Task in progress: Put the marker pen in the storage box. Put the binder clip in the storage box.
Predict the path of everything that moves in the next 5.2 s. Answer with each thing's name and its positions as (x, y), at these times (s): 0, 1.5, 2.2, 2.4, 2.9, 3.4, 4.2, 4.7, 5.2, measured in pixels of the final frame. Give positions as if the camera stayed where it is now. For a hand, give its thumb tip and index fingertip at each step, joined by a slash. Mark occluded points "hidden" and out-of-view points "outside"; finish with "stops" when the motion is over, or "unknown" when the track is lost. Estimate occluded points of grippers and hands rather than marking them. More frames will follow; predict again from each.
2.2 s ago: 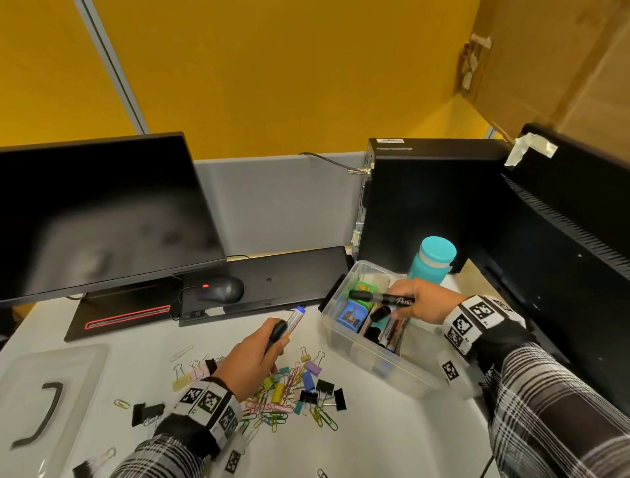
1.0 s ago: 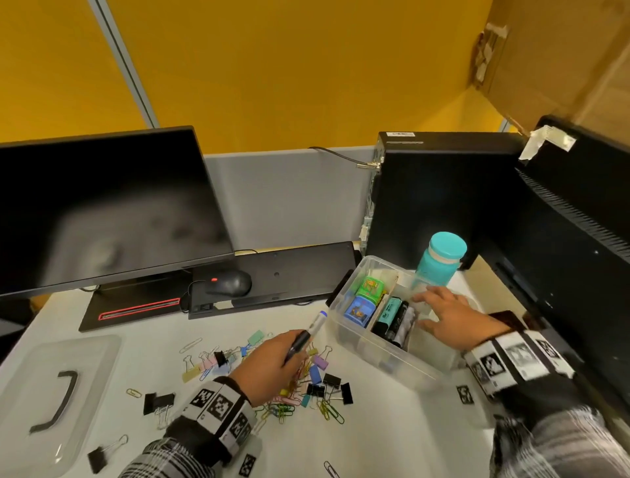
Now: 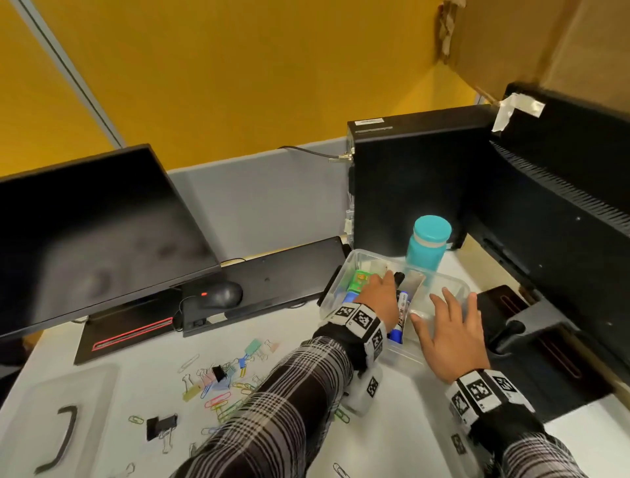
left hand: (391, 302)/(389, 272) (226, 372)/(226, 357) (210, 390)/(210, 371) (192, 385)/(192, 376) (212, 391)/(218, 374) (216, 389)/(212, 386) (238, 367)/(232, 383) (225, 352)/(234, 357) (276, 368)/(278, 371)
right hand: (415, 312)/(433, 292) (308, 381)/(300, 378) (302, 344)/(285, 361) (265, 377)/(271, 377) (270, 384)/(272, 375) (277, 384)/(270, 372) (310, 383)/(305, 387) (304, 371)/(296, 370) (288, 364)/(284, 361)

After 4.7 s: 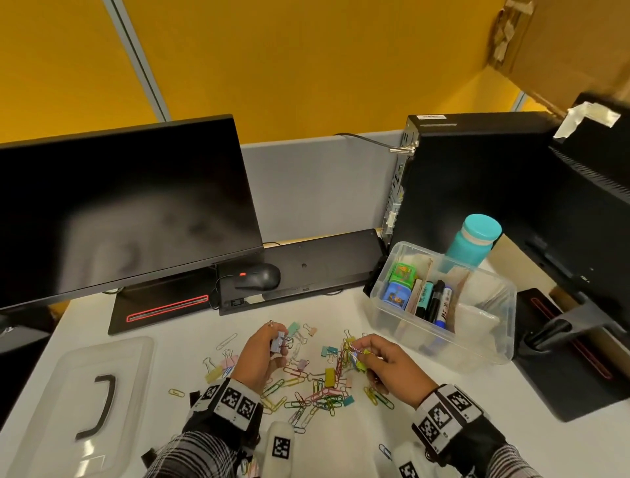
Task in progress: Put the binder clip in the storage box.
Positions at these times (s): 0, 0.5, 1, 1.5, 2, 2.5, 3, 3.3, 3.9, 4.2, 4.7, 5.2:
black binder clip: (390, 377) (390, 377) (390, 377) (390, 377) (390, 377) (390, 377) (390, 377) hidden hidden hidden (379, 366) (450, 328)
black binder clip: (375, 367) (375, 367) (375, 367) (375, 367) (375, 367) (375, 367) (375, 367) (375, 367) (375, 367) (375, 369) (362, 378) (406, 336)
purple binder clip: (359, 349) (359, 349) (359, 349) (359, 349) (359, 349) (359, 349) (359, 349) hidden hidden hidden hidden (474, 334)
left hand: (279, 330)/(290, 335) (333, 349)/(332, 352) (309, 367)/(309, 366) (314, 363)/(304, 376) (404, 321)/(406, 326) (486, 330)/(494, 314) (323, 344)/(330, 328) (326, 349)/(336, 331) (314, 332)/(314, 341) (318, 353)/(338, 340) (324, 354)/(322, 342) (330, 360)/(324, 352)
right hand: (360, 353)/(351, 352) (344, 346)/(340, 343) (367, 357)/(363, 360) (473, 313)/(469, 321) (501, 323)/(513, 301) (510, 326)/(514, 303) (396, 350)/(383, 331) (366, 364)/(349, 333) (391, 353)/(383, 357) (378, 372)/(367, 352) (370, 368)/(375, 353) (438, 334)/(449, 327)

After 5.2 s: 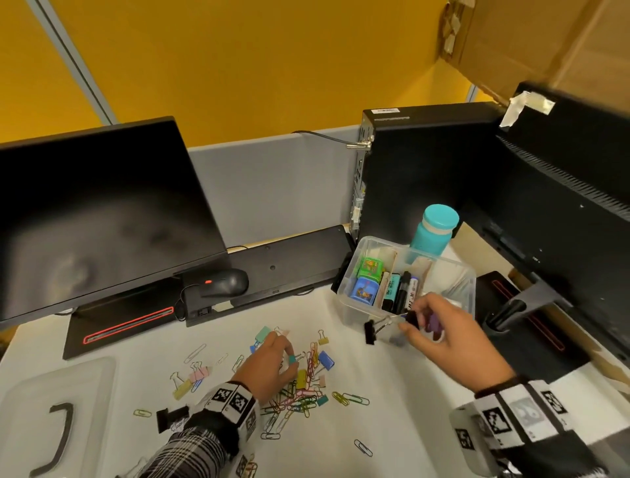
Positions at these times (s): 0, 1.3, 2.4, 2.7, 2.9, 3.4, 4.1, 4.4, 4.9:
blue binder clip: (326, 360) hidden hidden (339, 369) (346, 370) (343, 370) (339, 369) hidden hidden
yellow binder clip: (301, 378) hidden (301, 379) (295, 376) (284, 368) (269, 362) (274, 359) (281, 355) hidden
small teal binder clip: (291, 359) (441, 314) hidden hidden hidden hidden hidden hidden hidden
left hand: (301, 362)/(295, 355) (442, 315)/(434, 302) (310, 386)/(308, 356) (303, 379)/(301, 357) (291, 373)/(287, 355) (259, 353)/(272, 353) (263, 347)/(285, 355) (273, 345)/(291, 348) (267, 350)/(274, 353)
right hand: (399, 327)/(410, 319) (460, 314)/(472, 286) (328, 370)/(317, 352) (334, 373)/(328, 348) (344, 369)/(340, 367) (318, 384)/(312, 371) (329, 351)/(326, 361) (289, 367)/(290, 353) (292, 359)/(294, 356)

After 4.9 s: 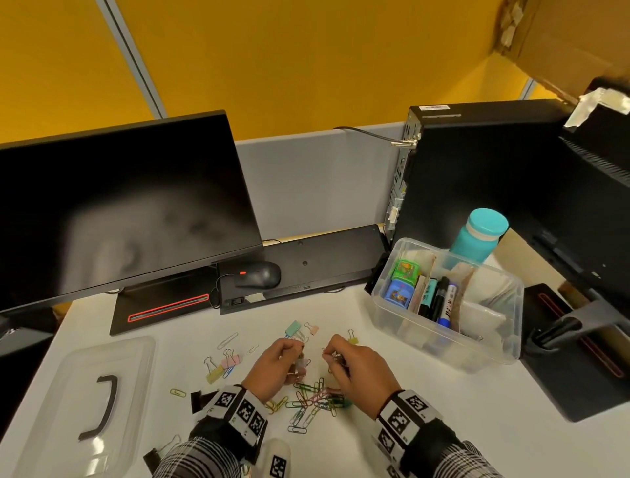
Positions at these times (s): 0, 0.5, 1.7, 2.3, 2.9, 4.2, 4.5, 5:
left hand: (298, 345)/(305, 348) (285, 352)/(291, 364) (342, 345)/(338, 335) (453, 334)/(442, 328) (498, 328)/(499, 308) (282, 343)/(288, 330) (278, 350)/(283, 332) (262, 340)/(262, 336)
right hand: (324, 357)/(325, 354) (342, 390)/(356, 384) (476, 319)/(472, 314) (511, 317)/(518, 291) (512, 320)/(516, 294) (323, 349)/(323, 345) (338, 332)/(336, 324) (307, 331)/(311, 325)

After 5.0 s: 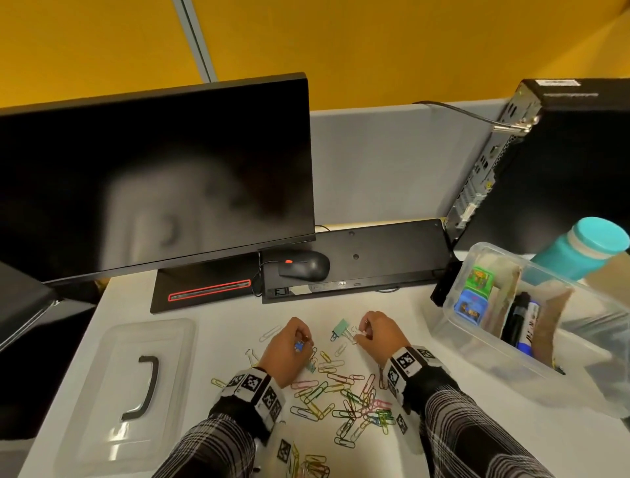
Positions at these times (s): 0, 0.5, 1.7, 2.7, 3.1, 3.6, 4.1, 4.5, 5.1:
mint green binder clip: (341, 327) (349, 335) (262, 364) (401, 362) (565, 367) hidden hidden hidden hidden
black binder clip: (243, 399) (243, 399) (243, 399) (243, 399) (243, 399) (243, 399) (243, 399) (239, 401) (224, 389)
left hand: (309, 340)/(309, 336) (341, 337)/(355, 318) (263, 372)/(262, 358) (404, 372)/(404, 353) (568, 379)/(570, 345) (598, 379)/(619, 357) (356, 376)/(367, 359) (242, 409)/(248, 385) (232, 394)/(235, 369)
right hand: (355, 333)/(360, 327) (364, 338)/(368, 334) (305, 363)/(313, 362) (580, 345)/(567, 342) (616, 373)/outside (628, 371)/outside (535, 368)/(538, 324) (316, 381)/(306, 360) (284, 347)/(278, 342)

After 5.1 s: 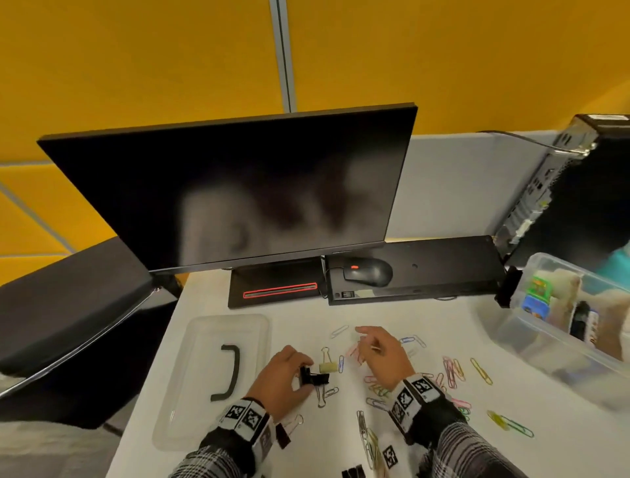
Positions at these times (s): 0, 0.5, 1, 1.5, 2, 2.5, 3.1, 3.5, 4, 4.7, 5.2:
pale yellow binder clip: (328, 366) (328, 366) (328, 366) (331, 363) (295, 357) (299, 373) (304, 392) (318, 393) (328, 386) (430, 365) (463, 370)
black binder clip: (306, 376) (284, 351) hidden hidden hidden hidden hidden hidden hidden hidden hidden
black binder clip: (321, 379) (341, 379) (363, 378) (438, 356) (410, 416) (416, 414) (424, 412) hidden hidden outside hidden
black binder clip: (282, 435) (282, 435) (282, 435) (282, 435) (282, 435) (284, 432) (311, 403) (326, 402) (336, 396) (442, 373) (476, 378)
black binder clip: (352, 472) (352, 472) (352, 472) (352, 472) (352, 472) (349, 468) (427, 416) (402, 466) (415, 447) outside hidden
left hand: (315, 380)/(316, 358) (293, 358)/(292, 343) (301, 345)/(311, 357) (329, 366)/(339, 353) (306, 360)/(306, 357) (297, 439)/(280, 410) (321, 406)/(306, 399) (337, 406)/(324, 396) (348, 399)/(334, 392) (456, 378)/(441, 370) (493, 382)/(477, 375)
right hand: (361, 340)/(354, 336) (345, 366)/(348, 364) (355, 388)/(364, 375) (441, 340)/(429, 348) (388, 415)/(376, 412) (344, 475)/(344, 456) (419, 395)/(413, 388) (388, 473)/(399, 455) (404, 456)/(414, 445) outside outside

